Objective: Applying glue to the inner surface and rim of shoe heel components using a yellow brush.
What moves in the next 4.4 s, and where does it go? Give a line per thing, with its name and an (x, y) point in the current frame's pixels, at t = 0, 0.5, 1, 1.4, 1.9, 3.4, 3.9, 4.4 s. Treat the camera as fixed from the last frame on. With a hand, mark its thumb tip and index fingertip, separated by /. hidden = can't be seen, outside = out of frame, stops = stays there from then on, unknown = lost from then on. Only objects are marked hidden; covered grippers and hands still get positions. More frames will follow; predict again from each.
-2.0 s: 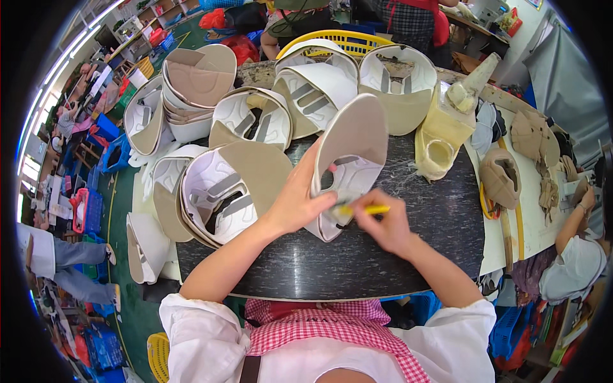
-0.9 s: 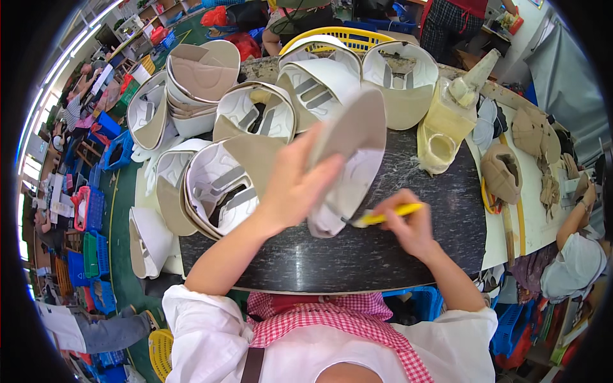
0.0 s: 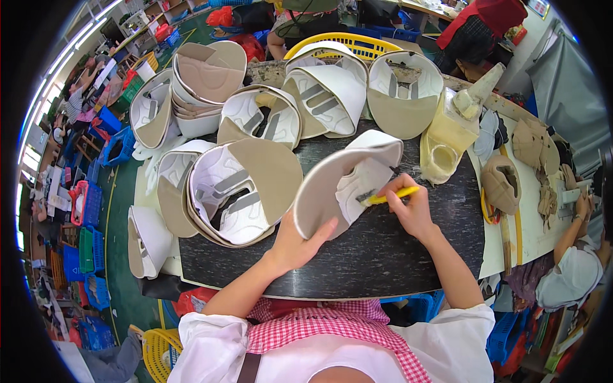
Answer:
yellow glue brush: (391, 195) (467, 173) (367, 211) (334, 213) (421, 188) (480, 169) (382, 147) (385, 173)
beige and white shoe upper: (347, 186) (349, 188) (322, 199) (317, 199) (327, 191) (260, 82) stops
beige and white shoe upper: (245, 190) (245, 190) (245, 190) (245, 190) (245, 190) (336, 139) (340, 148) (343, 153)
left hand: (332, 218)/(327, 190) (325, 223)/(320, 191) (284, 245)/(274, 216) (281, 244)/(268, 214) (281, 233)/(278, 203) (296, 129)/(299, 112) (342, 119)/(347, 100) (353, 132)/(355, 107)
right hand: (384, 190)/(388, 190) (465, 165)/(462, 167) (357, 215)/(361, 206) (334, 220)/(332, 212) (413, 177)/(411, 180) (491, 155)/(486, 162) (377, 147)/(379, 145) (381, 164)/(384, 168)

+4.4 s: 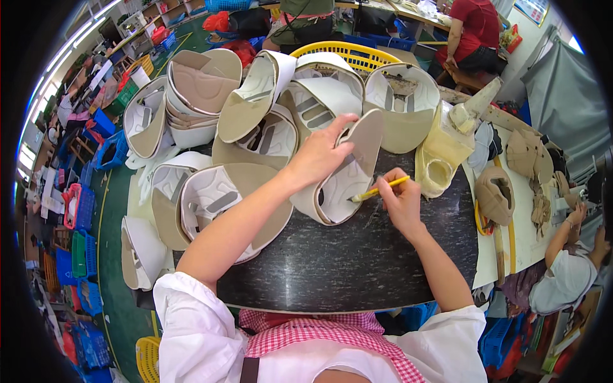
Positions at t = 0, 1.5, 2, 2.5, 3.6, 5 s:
yellow glue brush: (381, 189) (374, 197) (424, 213) (394, 185) (367, 237) (457, 184)
beige and white shoe upper: (340, 169) (366, 186) (356, 164) (363, 191) (325, 222) (347, 82)
left hand: (350, 147)/(353, 122) (353, 206)/(352, 165) (344, 180)/(346, 156) (353, 231)/(343, 200) (282, 255)/(272, 231) (331, 112)/(314, 98)
right hand: (378, 179)/(381, 183) (366, 196)/(369, 193) (427, 202)/(423, 206) (394, 184)/(396, 183) (356, 238)/(358, 234) (458, 177)/(455, 179)

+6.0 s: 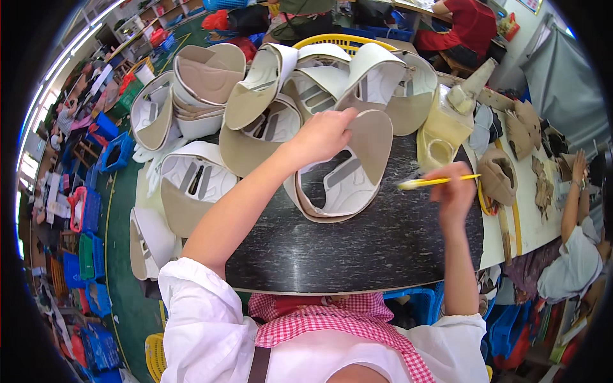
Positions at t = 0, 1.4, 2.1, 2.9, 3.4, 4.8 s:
yellow glue brush: (438, 181) (383, 186) (467, 166) (378, 184) (457, 163) (390, 214)
beige and white shoe upper: (341, 167) (354, 185) (335, 164) (338, 168) (353, 180) (338, 187)
left hand: (350, 132)/(354, 116) (395, 148)/(390, 135) (331, 195)/(328, 161) (338, 176)/(340, 160) (342, 224)/(341, 180) (320, 235)/(315, 217)
right hand: (448, 169)/(440, 171) (372, 193)/(372, 194) (477, 154)/(469, 162) (372, 182)/(373, 181) (457, 154)/(457, 160) (391, 210)/(389, 210)

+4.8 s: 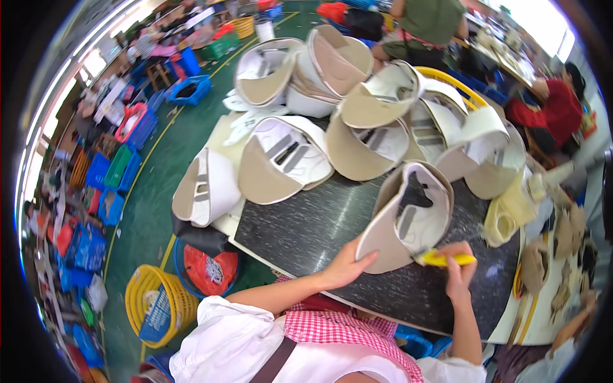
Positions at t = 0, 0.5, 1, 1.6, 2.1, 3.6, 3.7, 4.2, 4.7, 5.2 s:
yellow glue brush: (445, 259) (475, 260) (474, 262) (495, 273) (425, 227) (461, 239) (480, 224) (493, 248) (428, 251) (491, 231)
beige and white shoe upper: (406, 216) (255, 146) (221, 151) stops
flat tan fabric panel: (340, 60) (340, 60) (341, 59) (386, 196) (396, 190) hidden hidden hidden hidden hidden
beige and white shoe upper: hidden hidden (322, 87) (348, 215) (371, 215) (443, 213) (444, 212) (446, 216) stops
left hand: (378, 254)/(378, 235) (206, 121)/(222, 104) (312, 51)/(310, 40) (377, 156)/(387, 147) (373, 177)/(382, 163) (439, 203)/(445, 176) (444, 203)/(451, 178) (446, 212)/(454, 178) (454, 209)/(448, 195) (466, 212)/(464, 187)
right hand: (448, 256)/(445, 255) (491, 254)/(485, 258) (489, 257)/(481, 262) (488, 260)/(489, 257) (420, 232)/(429, 228) (464, 229)/(463, 231) (478, 225)/(476, 229) (498, 236)/(492, 245) (423, 251)/(426, 250) (490, 228)/(493, 233)

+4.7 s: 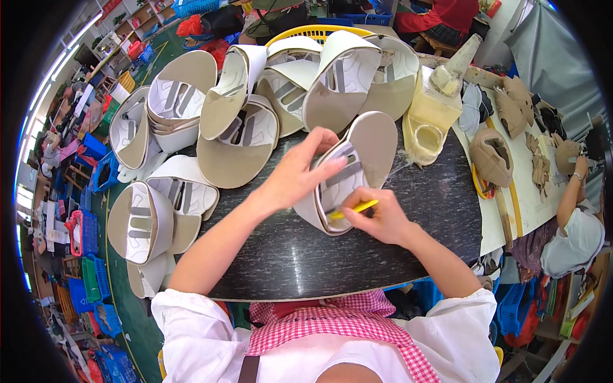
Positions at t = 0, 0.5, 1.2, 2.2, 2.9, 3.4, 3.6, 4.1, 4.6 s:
yellow glue brush: (352, 210) (418, 151) (452, 213) (352, 210) (434, 148) (376, 191) (368, 186) (393, 199) (347, 217)
beige and white shoe upper: (347, 173) (345, 173) (313, 184) (354, 182) (329, 154) (340, 192) (311, 200) (295, 213) (299, 210)
left hand: (344, 159)/(338, 145) (361, 154)/(353, 126) (248, 184)/(253, 139) (333, 195)/(337, 146) (313, 196)/(308, 165) (319, 232)/(313, 207) (303, 247)/(300, 231) (267, 249)/(266, 232) (272, 248)/(265, 228)
right hand: (347, 213)/(350, 209) (413, 149)/(421, 152) (477, 196)/(461, 201) (346, 217)/(342, 208) (435, 141)/(436, 143) (367, 193)/(373, 189) (359, 187)/(363, 182) (391, 191)/(389, 195) (342, 216)/(345, 215)

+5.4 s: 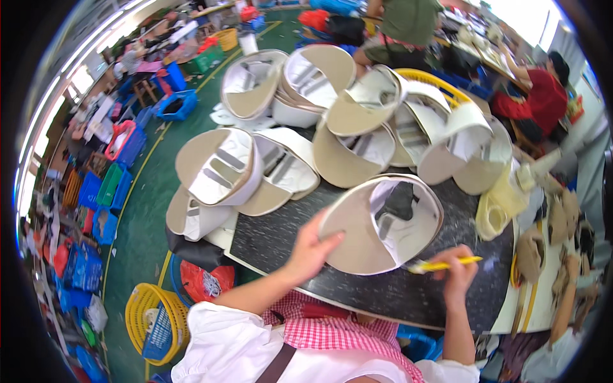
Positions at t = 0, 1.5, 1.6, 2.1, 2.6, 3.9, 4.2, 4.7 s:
yellow glue brush: (444, 264) (479, 257) (480, 260) (506, 215) (458, 234) (431, 242) (422, 261) (438, 240)
beige and white shoe upper: (380, 224) (238, 156) stops
stack of nested shoe uppers: (300, 105) (278, 247) (281, 230) stops
beige and white shoe upper: (318, 76) (311, 220) (317, 224) (397, 172) (411, 204) (419, 215) (430, 223) (415, 216)
left hand: (337, 233)/(333, 208) (249, 242)/(276, 235) (302, 220)/(328, 199) (365, 151)/(366, 137) (426, 183)/(428, 163) (440, 204)/(441, 176) (437, 230)/(439, 188) (389, 260)/(401, 221)
right hand: (450, 255)/(444, 259) (492, 249)/(483, 253) (493, 253)/(485, 257) (505, 207)/(505, 214) (459, 232)/(457, 229) (427, 240)/(428, 240) (417, 263)/(421, 260) (428, 244)/(431, 241)

